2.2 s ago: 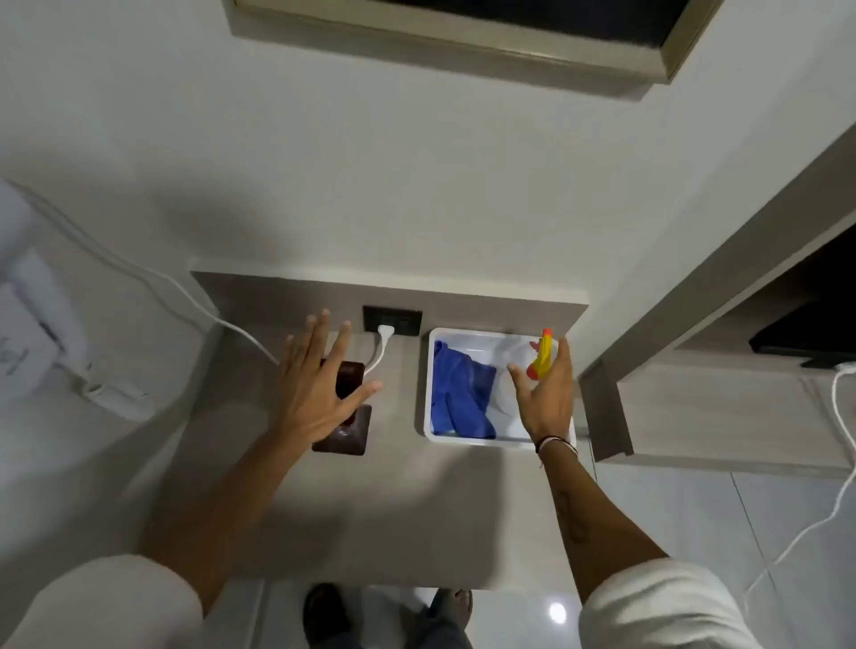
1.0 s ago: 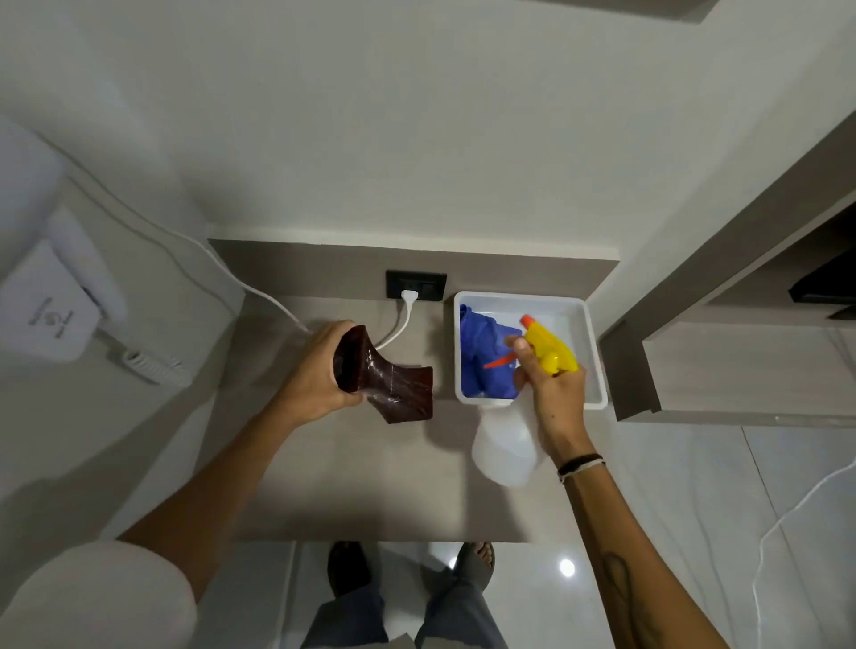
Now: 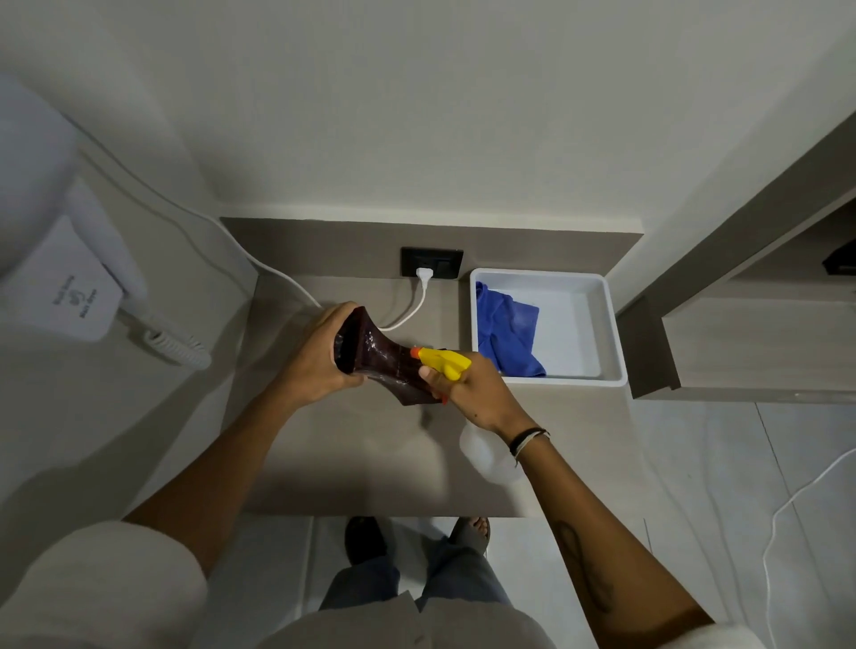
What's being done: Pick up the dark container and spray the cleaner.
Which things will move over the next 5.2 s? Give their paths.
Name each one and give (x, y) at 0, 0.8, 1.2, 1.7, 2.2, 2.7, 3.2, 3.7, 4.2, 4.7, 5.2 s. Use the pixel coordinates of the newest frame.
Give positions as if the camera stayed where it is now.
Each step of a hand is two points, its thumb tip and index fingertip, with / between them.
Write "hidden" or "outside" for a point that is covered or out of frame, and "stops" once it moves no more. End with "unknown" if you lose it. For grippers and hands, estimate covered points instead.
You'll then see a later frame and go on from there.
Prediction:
dark red glossy vase: (384, 360) (385, 360) (388, 363) (387, 364) (382, 365) (383, 364) (382, 362) (374, 366) (375, 361) (382, 365) (369, 370)
spray bottle with yellow trigger head: (476, 418) (473, 425) (505, 422) (496, 427) (480, 422) (467, 415) (480, 418) (484, 424) (462, 412) (495, 424) (455, 422)
left hand: (369, 381)/(370, 308) (364, 387)/(358, 322) (369, 369)/(343, 298) (377, 326)/(355, 297) (356, 405)/(348, 315) (355, 386)/(355, 317) (361, 383)/(347, 339) (356, 342)/(344, 318) (357, 401)/(344, 318) (357, 394)/(349, 337) (370, 341)/(347, 334)
right hand: (424, 368)/(418, 346) (421, 373)/(419, 362) (454, 371)/(453, 352) (450, 379)/(448, 365) (431, 378)/(427, 360) (416, 373)/(414, 357) (431, 373)/(437, 364) (437, 376)/(444, 377) (411, 373)/(406, 351) (442, 380)/(453, 379) (404, 383)/(401, 365)

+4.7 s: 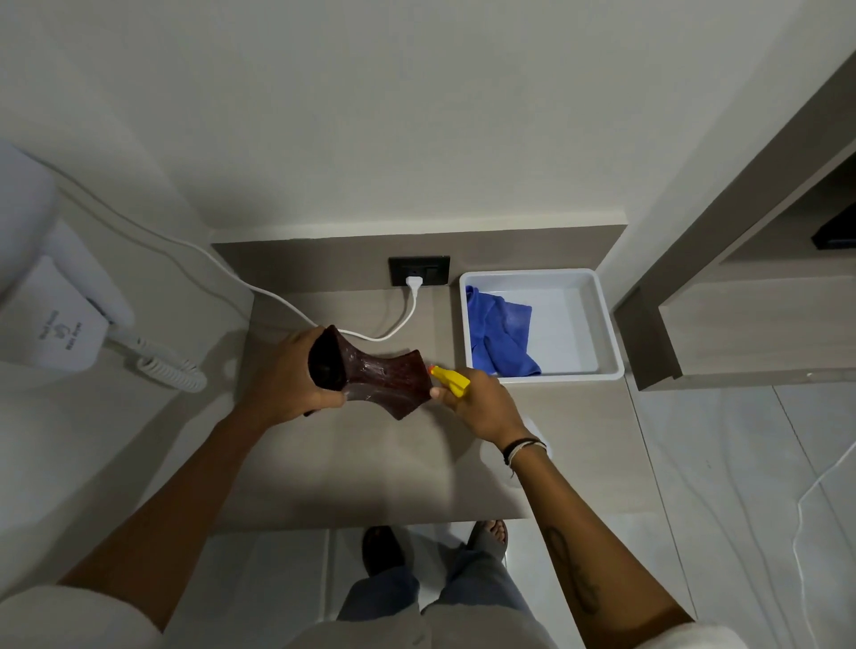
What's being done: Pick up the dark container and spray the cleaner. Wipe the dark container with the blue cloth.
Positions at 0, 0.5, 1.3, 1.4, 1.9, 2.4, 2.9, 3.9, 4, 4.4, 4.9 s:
dark red glossy vase: (369, 375) (356, 381) (376, 371) (378, 372) (379, 367) (378, 367) (378, 365) (361, 381) (341, 379) (355, 379) (348, 375)
spray bottle with yellow trigger head: (491, 426) (448, 426) (536, 354) (545, 324) (568, 316) stops
blue cloth: (499, 332) (499, 332) (499, 332) (499, 332) (499, 332) (499, 332) (493, 321) (420, 378) (361, 385) (353, 388) (401, 377)
left hand: (346, 405)/(337, 350) (355, 352)/(335, 348) (387, 391)/(364, 330) (385, 404)/(372, 331) (382, 401)/(377, 328) (383, 400)/(377, 325) (384, 395)/(376, 323) (336, 413)/(333, 339) (341, 409)/(342, 336) (350, 407)/(342, 335) (337, 408)/(336, 334)
right hand: (432, 386)/(444, 384) (390, 391)/(389, 374) (529, 310)/(535, 308) (540, 293)/(550, 277) (569, 294)/(580, 275) (490, 317)/(495, 275) (470, 348)/(480, 301) (431, 394)/(432, 350) (379, 400)/(378, 350) (347, 413)/(355, 366) (395, 409)/(401, 363)

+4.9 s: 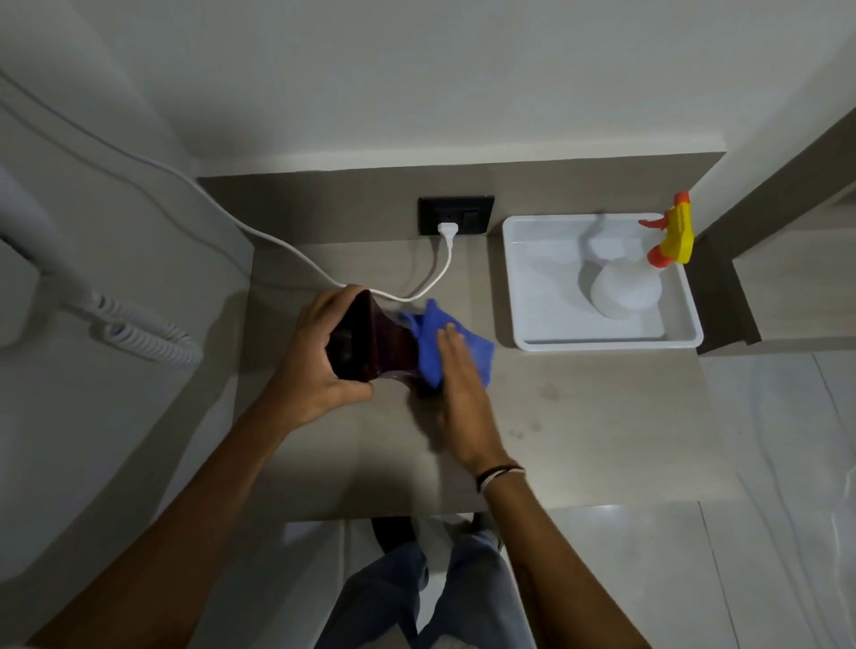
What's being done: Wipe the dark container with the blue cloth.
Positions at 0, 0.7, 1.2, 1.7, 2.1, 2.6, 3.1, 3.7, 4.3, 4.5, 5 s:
dark red glossy vase: (384, 344) (410, 365) (413, 371) (401, 369) (408, 368) (416, 363) (420, 364) (415, 364) (400, 360) (421, 366) (405, 379)
blue cloth: (447, 345) (488, 377) (399, 364) (470, 369) (473, 355) (487, 398) (494, 371) (394, 357) (462, 356) (386, 358) (485, 417)
left hand: (372, 386)/(367, 291) (394, 430)/(366, 299) (388, 397)/(376, 337) (383, 408)/(366, 327) (385, 413)/(369, 324) (415, 397)/(374, 286) (394, 402)/(382, 315) (384, 379)/(372, 319) (379, 394)/(360, 314) (381, 381)/(359, 323) (388, 352)/(354, 342)
right hand: (438, 383)/(444, 328) (496, 388)/(485, 355) (413, 427)/(409, 353) (462, 424)/(470, 356) (489, 402)/(488, 345) (488, 402)/(473, 361) (501, 383)/(510, 332) (383, 406)/(382, 337) (455, 411)/(459, 349) (378, 413)/(378, 344) (488, 408)/(477, 363)

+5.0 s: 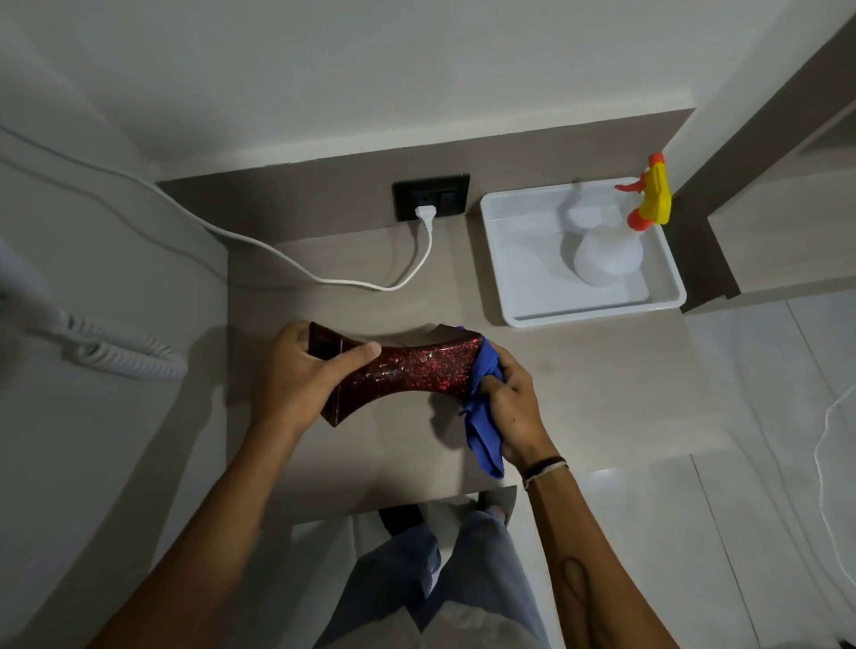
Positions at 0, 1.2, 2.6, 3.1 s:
dark red glossy vase: (399, 369) (427, 353) (428, 313) (429, 321)
blue cloth: (483, 399) (388, 339) (536, 228) (522, 247)
left hand: (379, 344)/(343, 338) (382, 391)/(363, 334) (485, 341)/(405, 269) (458, 307)/(398, 275)
right hand: (484, 389)/(469, 346) (407, 408)/(390, 326) (542, 261)/(535, 210) (509, 284)/(515, 240)

